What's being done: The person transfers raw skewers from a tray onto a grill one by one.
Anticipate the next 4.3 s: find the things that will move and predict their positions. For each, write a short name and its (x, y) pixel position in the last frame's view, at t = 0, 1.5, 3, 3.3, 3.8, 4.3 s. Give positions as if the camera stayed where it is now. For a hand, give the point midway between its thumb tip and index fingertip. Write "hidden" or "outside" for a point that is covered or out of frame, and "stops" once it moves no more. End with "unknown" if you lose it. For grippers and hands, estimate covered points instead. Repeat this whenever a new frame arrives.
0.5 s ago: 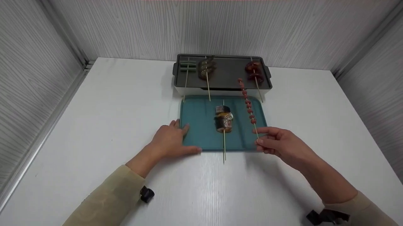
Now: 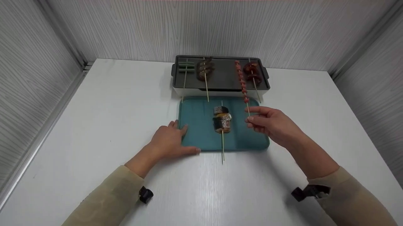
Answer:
red sausage skewer: (243, 85) (237, 76) stops
right hand: (244, 111) (236, 92) (231, 139) (229, 143) (225, 144) (221, 148)

